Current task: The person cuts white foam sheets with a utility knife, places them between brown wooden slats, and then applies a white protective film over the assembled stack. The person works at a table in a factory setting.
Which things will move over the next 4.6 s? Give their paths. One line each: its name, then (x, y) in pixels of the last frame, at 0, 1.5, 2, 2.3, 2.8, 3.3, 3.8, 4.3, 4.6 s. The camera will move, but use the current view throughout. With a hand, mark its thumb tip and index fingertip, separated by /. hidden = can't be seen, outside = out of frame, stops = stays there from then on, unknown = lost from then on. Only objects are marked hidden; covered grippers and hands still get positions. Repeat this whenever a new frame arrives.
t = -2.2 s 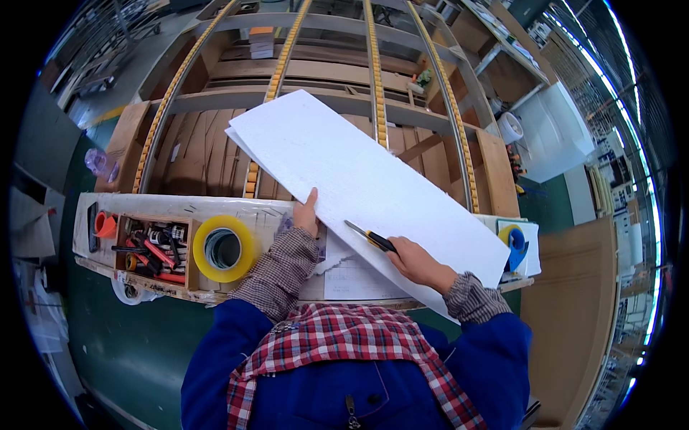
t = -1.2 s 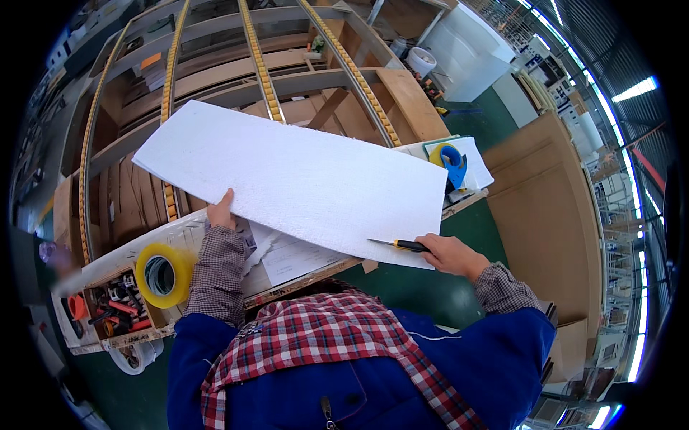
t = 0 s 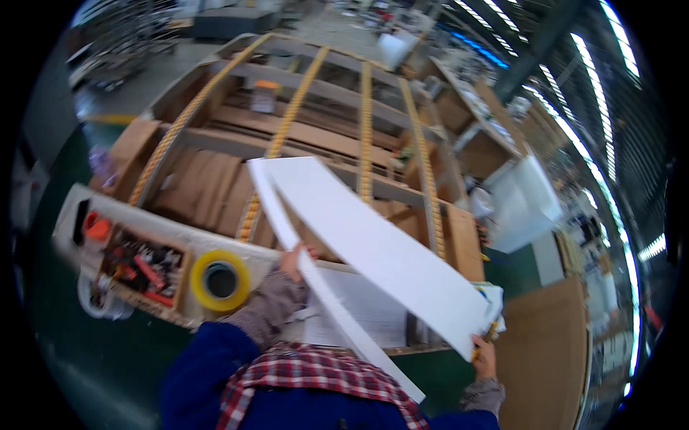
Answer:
white foam sheet: (377, 245) (346, 260) (345, 255) (335, 243) (321, 198) (323, 223) (327, 239) (340, 254) (345, 263)
yellow and black utility knife: (487, 339) (465, 350) (482, 319) (376, 243) (262, 170) (268, 183) (297, 225) (332, 268) (353, 296)
left hand: (299, 244)/(305, 246) (306, 241)/(302, 244) (306, 250)/(304, 251) (301, 250)/(302, 253) (304, 257)/(306, 258) (303, 257)/(306, 259) (295, 251)/(303, 254) (292, 247)/(301, 248) (291, 246)/(299, 247)
right hand: (471, 337)/(473, 333) (449, 363)/(457, 361) (473, 332)/(488, 323) (374, 235)/(375, 234) (265, 178)/(271, 179) (273, 193)/(279, 192) (304, 237)/(309, 235) (341, 280)/(344, 279) (363, 310)/(363, 306)

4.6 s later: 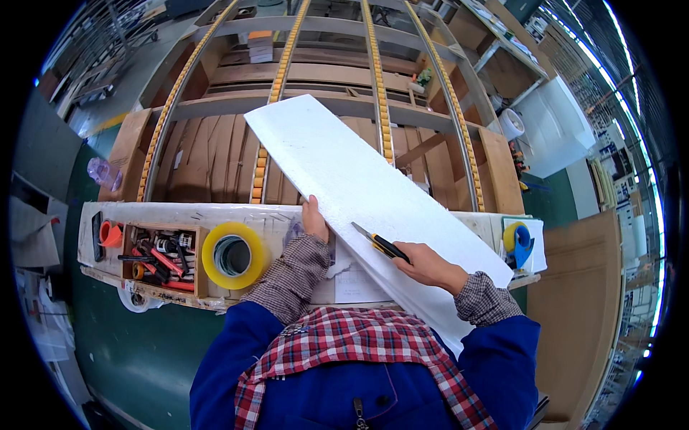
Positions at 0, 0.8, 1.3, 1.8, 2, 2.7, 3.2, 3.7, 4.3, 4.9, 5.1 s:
white foam sheet: (371, 204) (379, 224) (379, 221) (383, 207) (395, 192) (380, 173) (403, 152) (363, 200) (369, 196) (351, 184) (336, 168)
yellow and black utility knife: (382, 244) (439, 298) (484, 346) (496, 299) (514, 278) (520, 279) (505, 271) (496, 288) (497, 291) (298, 131) (266, 114)
bundle of white foam strips: hidden (356, 263) (354, 263) (352, 241) (351, 240) (337, 217) (348, 227) (340, 223) (331, 219) (325, 206) (319, 194)
left hand: (309, 195)/(319, 194) (322, 193)/(311, 188) (318, 193)/(307, 185) (324, 194)/(316, 186) (324, 193)/(322, 185) (323, 191)/(320, 188) (333, 197)/(328, 194) (315, 196)/(325, 193) (322, 194)/(329, 196) (330, 197)/(333, 200) (332, 201)/(333, 203)
right hand: (395, 260)/(395, 254) (452, 315)/(449, 297) (492, 360)/(495, 347) (480, 300)/(486, 300) (495, 287)/(501, 285) (502, 295)/(510, 291) (490, 278)/(496, 278) (476, 304)/(486, 302) (482, 305)/(491, 300) (304, 144)/(310, 145) (271, 123)/(272, 111)

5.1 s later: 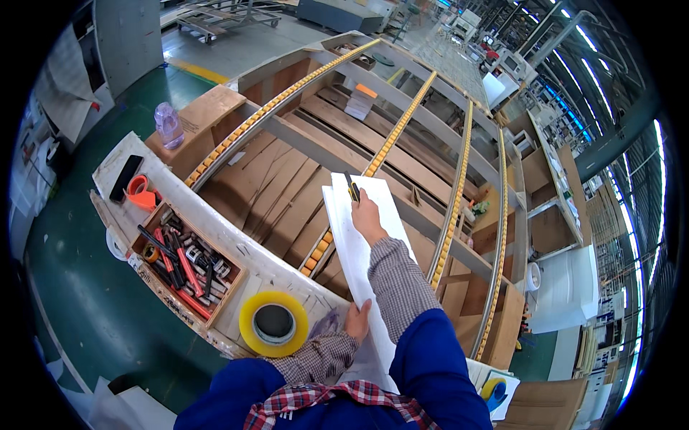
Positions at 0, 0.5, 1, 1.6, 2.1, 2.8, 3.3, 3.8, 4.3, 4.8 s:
white foam sheet: (385, 274) (382, 279) (380, 285) (383, 293) (387, 306) (375, 313) (377, 305) (399, 307) (403, 291) (453, 314)
yellow and black utility knife: (353, 190) (349, 195) (362, 240) (387, 318) (396, 363) (412, 421) outside outside (460, 421) (478, 429)
bundle of white foam strips: (358, 288) (354, 290) (353, 290) (359, 307) (358, 324) (353, 332) (354, 338) (368, 337) (377, 335) (369, 328)
left hand: (368, 302)/(365, 301) (368, 303)/(365, 302) (363, 300)/(364, 300) (360, 292)/(366, 295) (372, 297)/(365, 291) (367, 297)/(359, 282) (365, 293)/(357, 278) (375, 297)/(371, 285) (386, 300)/(386, 291) (377, 295)/(378, 288)
right hand: (354, 202)/(360, 191) (351, 206)/(355, 194) (364, 256)/(368, 237) (391, 336)/(394, 315) (401, 382)/(405, 362) outside/(420, 421) outside (444, 426)/(442, 427) (448, 418)/(449, 420) (472, 421)/(475, 424)

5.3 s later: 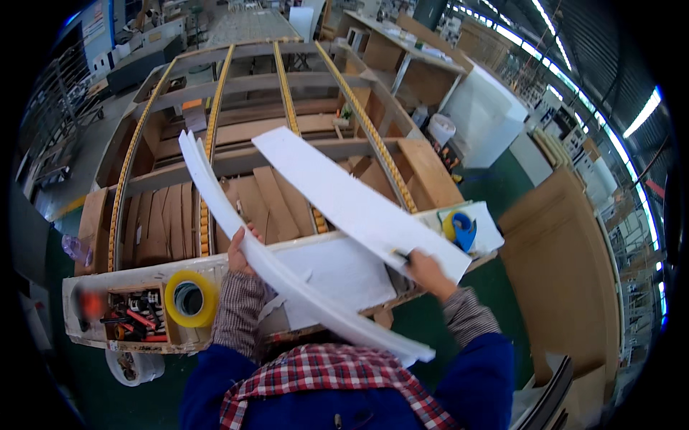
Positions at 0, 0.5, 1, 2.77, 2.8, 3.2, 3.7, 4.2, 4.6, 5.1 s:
yellow and black utility knife: (405, 257) (350, 286) hidden hidden hidden hidden hidden hidden hidden hidden
bundle of white foam strips: (274, 274) (284, 266) (390, 301) (532, 426) (531, 426) (526, 429) (526, 420) (522, 425) (522, 426) (528, 420)
left hand: (241, 230)/(249, 226) (256, 230)/(261, 220) (395, 279)/(399, 253) (565, 380)/(558, 379) (565, 381)/(558, 377) (526, 423)/(537, 429) (520, 422)/(523, 425) stops
right hand: (404, 267)/(409, 260) (361, 298)/(364, 277) (381, 383)/(383, 350) outside outside outside outside outside outside outside

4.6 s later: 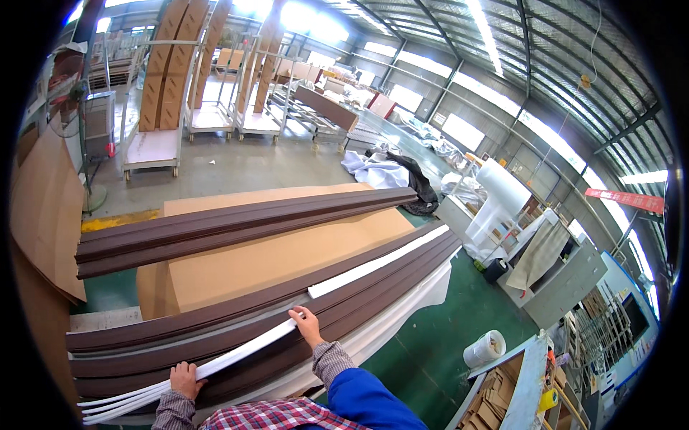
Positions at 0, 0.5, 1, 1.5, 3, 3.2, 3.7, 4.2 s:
bundle of white foam strips: (199, 372) (187, 377) (174, 383) (171, 381) (202, 333) stops
left hand: (206, 384)/(193, 370) (209, 381)/(196, 367) (213, 376)/(201, 366) (213, 376)/(203, 363) (192, 341)/(191, 329) (222, 349)/(218, 332) (247, 347)/(240, 326) (252, 348)/(242, 327)
right hand: (291, 312)/(295, 309) (273, 324)/(274, 317) (261, 331)/(263, 322) (238, 362)/(228, 348) (263, 313)/(264, 305) (264, 313)/(266, 302) (266, 314)/(287, 297) (275, 310)/(300, 296)

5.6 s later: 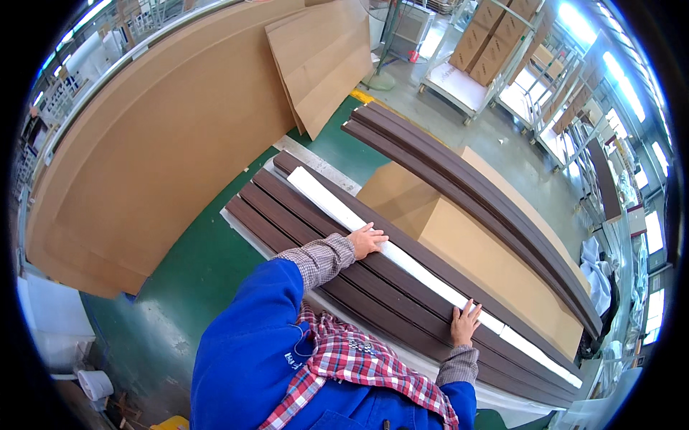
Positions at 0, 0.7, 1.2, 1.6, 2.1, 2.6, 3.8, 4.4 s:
bundle of white foam strips: (398, 258) (395, 254) (391, 252) (389, 249) (389, 250) (401, 266) (385, 256) (365, 242)
left hand: (369, 250)/(378, 250) (356, 240)/(364, 229) (361, 242)/(364, 231) (340, 220)/(334, 216) (320, 196)/(313, 182) (299, 193)/(287, 180) (260, 176)/(254, 162) (283, 183)/(264, 169)
right hand: (455, 309)/(472, 300) (388, 282)/(405, 261) unknown

